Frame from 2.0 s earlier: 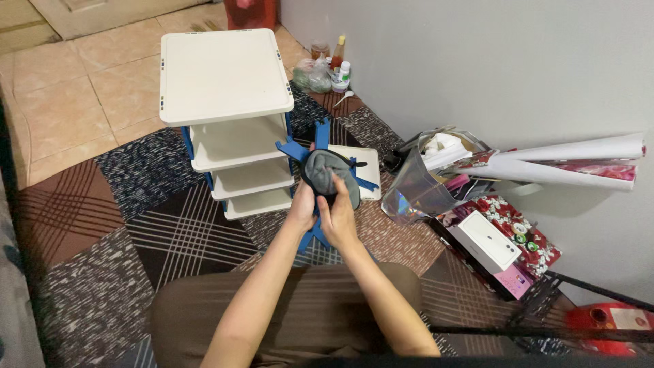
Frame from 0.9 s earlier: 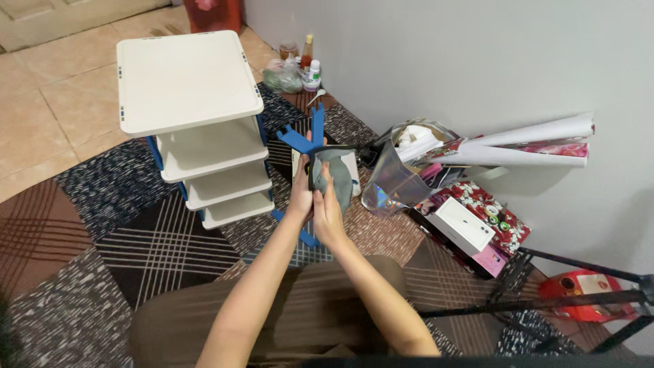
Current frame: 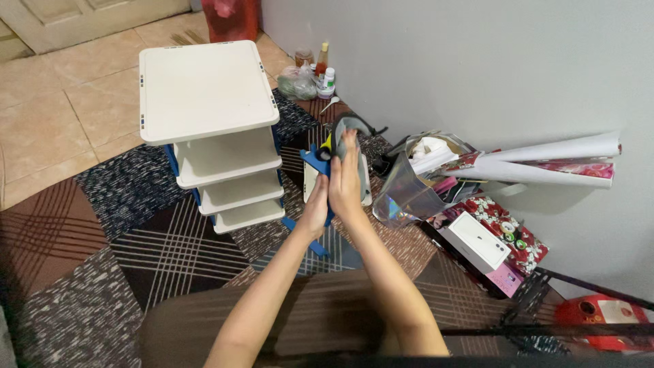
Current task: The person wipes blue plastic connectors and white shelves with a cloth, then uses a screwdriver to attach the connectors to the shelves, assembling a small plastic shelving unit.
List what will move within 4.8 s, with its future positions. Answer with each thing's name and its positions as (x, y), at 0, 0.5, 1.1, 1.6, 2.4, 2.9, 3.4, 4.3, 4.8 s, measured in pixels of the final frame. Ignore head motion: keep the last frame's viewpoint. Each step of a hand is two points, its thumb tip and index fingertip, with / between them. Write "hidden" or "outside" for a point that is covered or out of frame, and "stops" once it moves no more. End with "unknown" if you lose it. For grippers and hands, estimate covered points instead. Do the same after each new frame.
grey and yellow cloth: (345, 141) (329, 137) (352, 163) (329, 174) (327, 170) (369, 175) (325, 154) (322, 180) (366, 191)
blue X-shaped connector: (320, 167) (302, 161) (330, 149) (322, 146) (312, 157) (303, 176) (306, 176) (316, 193) (300, 222)
left hand: (322, 176)/(325, 168) (311, 172)/(313, 156) (334, 154)/(330, 144) (311, 152)/(325, 133) (311, 164)/(322, 139) (289, 158)/(314, 144) (309, 167)/(317, 166) (327, 203)/(321, 188) (309, 226)/(294, 207)
right hand: (337, 158)/(346, 132) (326, 156)/(333, 134) (356, 183)/(354, 163) (319, 195)/(320, 170) (314, 187)/(316, 159) (373, 171)/(378, 160) (332, 172)/(329, 146) (325, 182)/(330, 173) (387, 181)/(380, 175)

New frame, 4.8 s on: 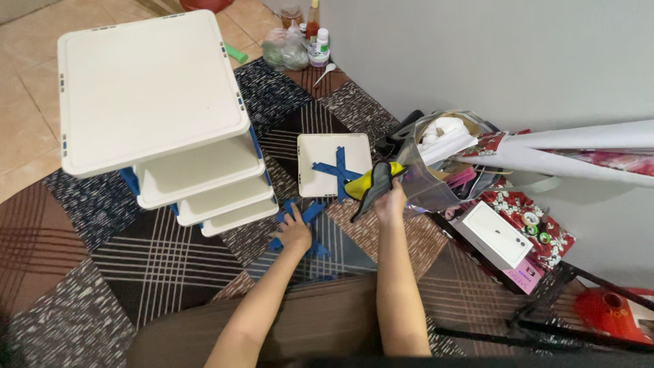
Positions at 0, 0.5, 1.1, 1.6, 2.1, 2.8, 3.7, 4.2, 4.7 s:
grey and yellow cloth: (372, 185) (370, 192) (369, 195) (400, 179) (363, 146) (220, 212) (219, 210) (212, 266) (290, 226)
blue X-shaped connector: (341, 173) (341, 173) (334, 175) (305, 166) (282, 169) (209, 244) (184, 225) (208, 191) (242, 178)
left hand: (309, 223)/(291, 203) (330, 195)/(317, 183) (344, 188)/(327, 179) (308, 176)/(301, 176) (272, 172)/(279, 153) (200, 222)/(229, 196) (167, 257)/(202, 188) (184, 201)/(199, 163) (212, 213)/(145, 193)
right hand: (396, 173)/(388, 166) (392, 176)/(388, 173) (388, 180)/(389, 180) (443, 174)/(430, 159) (400, 136)/(388, 112) (184, 234)/(173, 192) (212, 238)/(216, 194) (189, 307)/(190, 258) (306, 198)/(305, 192)

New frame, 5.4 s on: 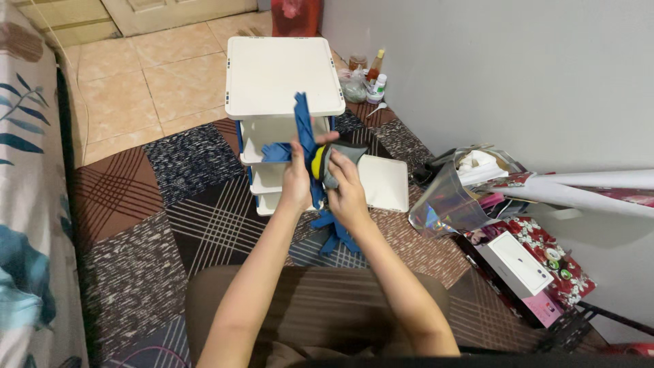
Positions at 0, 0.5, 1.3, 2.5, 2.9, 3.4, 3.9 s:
grey and yellow cloth: (333, 163) (326, 178) (325, 161) (343, 131) (340, 155) (345, 163) (330, 163)
blue X-shaped connector: (306, 151) (312, 160) (313, 154) (320, 151) (319, 139) (330, 147) (314, 141)
left hand: (291, 144)/(313, 120) (285, 169)/(330, 139) (282, 157)/(317, 135) (321, 157)/(318, 146) (303, 141)/(309, 133) (318, 162)/(333, 157) (294, 135)/(312, 133)
right hand: (333, 184)/(329, 163) (326, 180)/(330, 162) (324, 167)/(331, 152) (334, 151)/(343, 121) (342, 176)/(329, 156) (329, 176)/(323, 154) (342, 177)/(330, 161)

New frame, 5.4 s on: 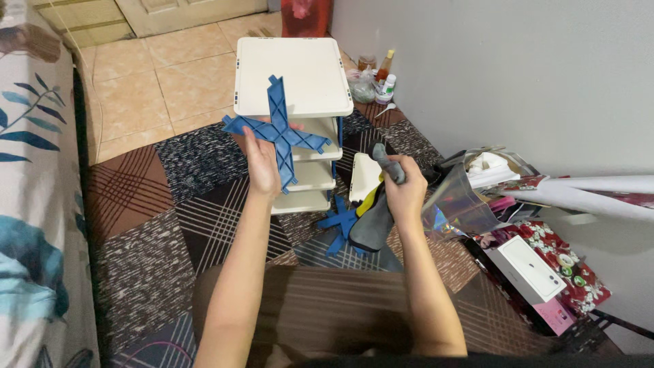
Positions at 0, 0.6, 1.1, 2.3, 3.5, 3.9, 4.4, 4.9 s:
grey and yellow cloth: (376, 204) (328, 209) (383, 186) (422, 260) stops
blue X-shaped connector: (341, 218) (341, 218) (341, 218) (341, 218) (369, 203) (389, 176) (294, 63) (273, 75)
blue X-shaped connector: (280, 134) (304, 138) (324, 151) (355, 204) (367, 212) (387, 177) (297, 57) (274, 68)
blue X-shaped connector: (342, 235) (342, 235) (342, 235) (342, 235) (368, 214) (389, 184) (294, 74) (275, 82)
black-handled screwdriver: hidden hidden hidden (397, 238) hidden (409, 196) (339, 69) (309, 77)
left hand: (245, 129)/(278, 120) (298, 131)/(302, 124) (305, 143)/(322, 131) (355, 202)/(354, 200) (367, 214)/(357, 207) (383, 186)/(371, 170) (291, 57)/(275, 42) (265, 68)/(232, 59)
right hand: (379, 170)/(382, 157) (330, 194)/(332, 181) (394, 166)/(402, 159) (381, 220)/(389, 211) (364, 219)/(368, 218) (401, 182)/(395, 182) (342, 64)/(339, 64) (314, 82)/(320, 82)

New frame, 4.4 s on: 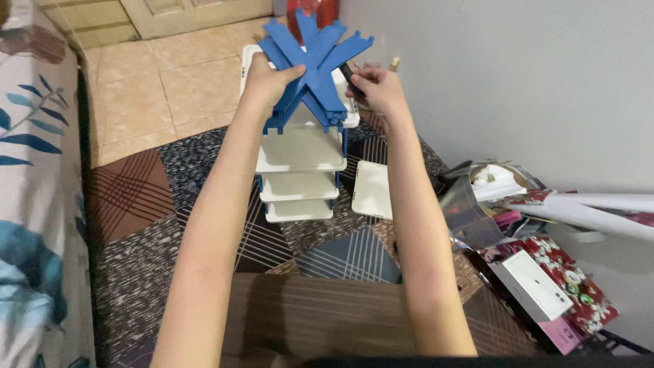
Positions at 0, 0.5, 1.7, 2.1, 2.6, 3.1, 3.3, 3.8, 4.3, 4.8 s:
grey and yellow cloth: (432, 273) (432, 273) (432, 273) (430, 274) (424, 196) (404, 179) (397, 192) (394, 193) (415, 187) (488, 189)
blue X-shaped connector: (310, 78) (286, 87) (294, 93) stops
blue X-shaped connector: (311, 70) (287, 80) (290, 89) stops
blue X-shaped connector: (309, 87) (287, 93) (295, 100) stops
white square shelf panel: (378, 190) (378, 190) (378, 190) (378, 190) (378, 190) (378, 190) (378, 190) (394, 194) (393, 174) (419, 197)
black-handled screwdriver: (353, 82) (321, 88) (336, 98) stops
left hand: (305, 69)/(289, 55) (277, 79)/(245, 70) (433, 239)/(431, 234) (415, 256)/(413, 243) (389, 176)/(390, 171) (373, 200)/(375, 194) (370, 227)/(376, 210) (370, 217)/(371, 211) (395, 198)/(391, 174) (381, 193)/(384, 189)
right hand: (354, 76)/(351, 77) (326, 93)/(332, 94) (447, 254)/(450, 250) (445, 283)/(448, 271) (454, 193)/(457, 187) (431, 206)/(429, 202) (410, 229)/(410, 217) (399, 223)/(398, 214) (421, 210)/(424, 193) (482, 189)/(464, 192)

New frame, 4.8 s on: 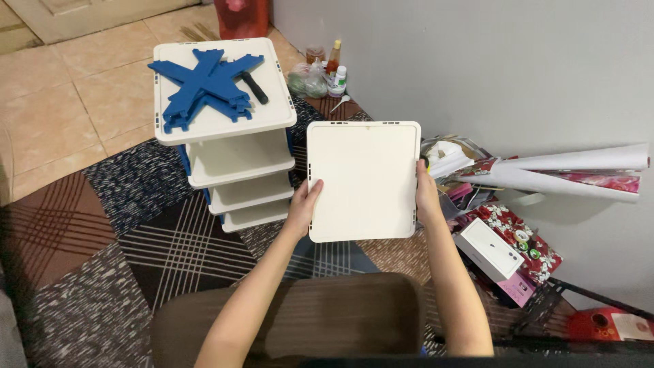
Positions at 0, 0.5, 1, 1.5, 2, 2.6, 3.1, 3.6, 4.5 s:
grey and yellow cloth: (423, 167) (352, 152) (334, 154) (330, 157) (332, 160) (330, 155) (336, 162) stops
white square shelf panel: (363, 181) (315, 210) (304, 212) stops
left hand: (323, 183)/(327, 178) (294, 233)/(297, 207) (288, 238)/(290, 210) (292, 237)/(293, 208) stops
right hand: (421, 165)/(406, 170) (344, 171)/(348, 161) (322, 166)/(325, 154) (321, 166)/(325, 158) (321, 168)/(323, 163) (323, 171)/(326, 159) (325, 173)/(331, 163) stops

